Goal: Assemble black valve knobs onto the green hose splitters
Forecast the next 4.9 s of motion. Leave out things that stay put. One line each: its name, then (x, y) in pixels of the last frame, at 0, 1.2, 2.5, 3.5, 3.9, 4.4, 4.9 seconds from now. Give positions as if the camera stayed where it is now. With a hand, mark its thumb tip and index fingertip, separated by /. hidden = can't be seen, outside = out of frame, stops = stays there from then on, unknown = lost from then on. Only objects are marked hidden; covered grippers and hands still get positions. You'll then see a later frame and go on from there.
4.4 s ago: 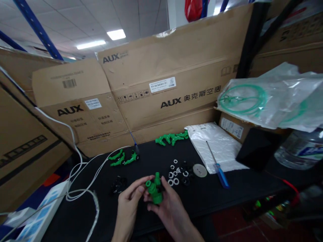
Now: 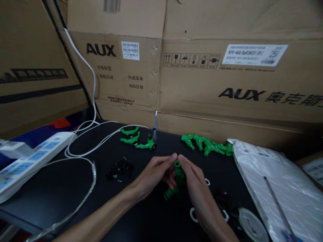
green Y hose splitter with black knobs: (176, 180) (170, 163) (169, 166) (175, 165) (176, 162) (174, 163) (174, 164)
large white washer: hidden (198, 206) (180, 168) (182, 172) (183, 166) (179, 169) (177, 165)
left hand: (179, 154)/(182, 170) (170, 148)/(173, 152) (170, 150)/(175, 157) (175, 153)/(182, 157) (185, 168)/(187, 162) (178, 171)/(179, 150) (178, 163)/(178, 154)
right hand: (177, 154)/(176, 173) (200, 200)/(193, 192) (180, 174)/(179, 168) (182, 170)/(182, 164) (184, 169)/(184, 165) (179, 173)/(182, 168) (213, 212)/(208, 203)

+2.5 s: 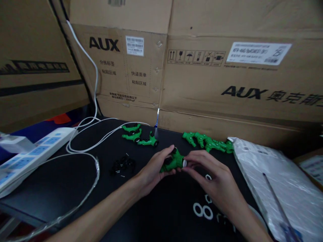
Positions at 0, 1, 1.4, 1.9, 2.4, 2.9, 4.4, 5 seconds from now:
green Y hose splitter with black knobs: (173, 161) (179, 160) (180, 157) (178, 158) (178, 160) (180, 161) (177, 158) (177, 160)
left hand: (174, 145)/(179, 153) (179, 148)/(185, 152) (189, 163)/(191, 158) (182, 166)/(182, 146) (182, 158)/(182, 150) (185, 160)/(183, 150) (186, 157)/(185, 156) (183, 157)/(183, 157)
right hand: (185, 169)/(184, 163) (187, 164)/(186, 159) (189, 163)/(188, 160) (184, 168)/(186, 163) (217, 205)/(212, 197) (231, 236)/(221, 204) (190, 167)/(187, 156) (191, 168)/(185, 160)

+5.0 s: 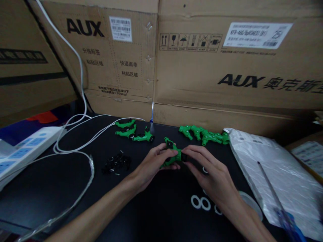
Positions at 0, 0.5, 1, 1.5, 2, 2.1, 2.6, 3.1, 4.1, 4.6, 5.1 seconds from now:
small white washer: (206, 190) (206, 190) (206, 190) (206, 190) (206, 190) (206, 190) (206, 190) (206, 190) (206, 190) (210, 187) (194, 151)
left hand: (179, 151)/(179, 151) (181, 152)/(178, 150) (183, 155)/(180, 150) (184, 154)/(182, 149) (186, 157)/(182, 146) (184, 155)/(182, 147) (184, 155)/(181, 147) (184, 155)/(182, 148) (182, 152)/(181, 155) (181, 152)/(182, 155) (176, 148)/(178, 152)
right hand: (188, 162)/(181, 154) (183, 165)/(183, 155) (186, 159)/(186, 155) (186, 160)/(187, 157) (188, 155)/(189, 173) (185, 158)/(184, 160) (182, 164)/(184, 155) (184, 162)/(185, 164) (211, 190)/(205, 187) (211, 190)/(207, 189) (196, 157)/(194, 153)

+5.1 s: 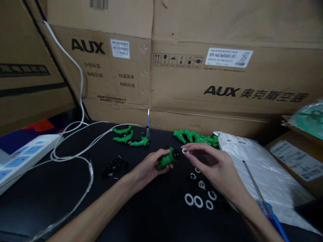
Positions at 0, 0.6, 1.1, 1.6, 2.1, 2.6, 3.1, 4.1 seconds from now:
black threaded adapter ring: (176, 155) (177, 158) (177, 159) (177, 160) (177, 163) (176, 161) (175, 163) (179, 161)
small white washer: (185, 151) (178, 157) (178, 159) (178, 159) (177, 163) (176, 160) (175, 162) (178, 161)
left hand: (170, 150)/(173, 154) (172, 152)/(175, 158) (173, 152)/(175, 158) (173, 153)/(176, 160) (173, 152)/(174, 148) (175, 162)/(172, 147) (172, 164)/(172, 148) (176, 166)/(175, 146)
right hand: (188, 157)/(186, 153) (183, 162)/(177, 161) (182, 163)/(179, 164) (181, 162)/(178, 164) (177, 164)/(174, 154) (177, 163)/(175, 158) (174, 167)/(173, 162) (180, 163)/(178, 162)

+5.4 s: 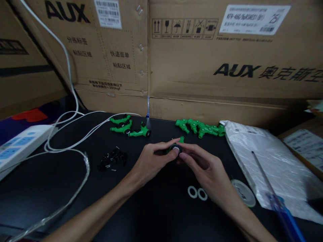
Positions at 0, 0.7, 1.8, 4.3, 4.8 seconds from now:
green Y hose splitter with black knobs: (175, 146) (175, 145) (173, 142) (144, 139) (144, 139)
black threaded adapter ring: (176, 149) (176, 149) (184, 150) hidden hidden
left hand: (179, 150)/(180, 139) (176, 147)/(181, 138) (183, 151)/(169, 126) unknown
right hand: (181, 155)/(175, 147) (180, 153)/(176, 145) (182, 149)/(177, 144) unknown

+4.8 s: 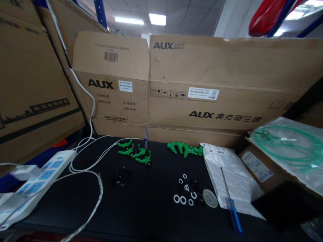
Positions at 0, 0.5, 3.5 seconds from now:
green Y hose splitter: (173, 147) (172, 147) (151, 195)

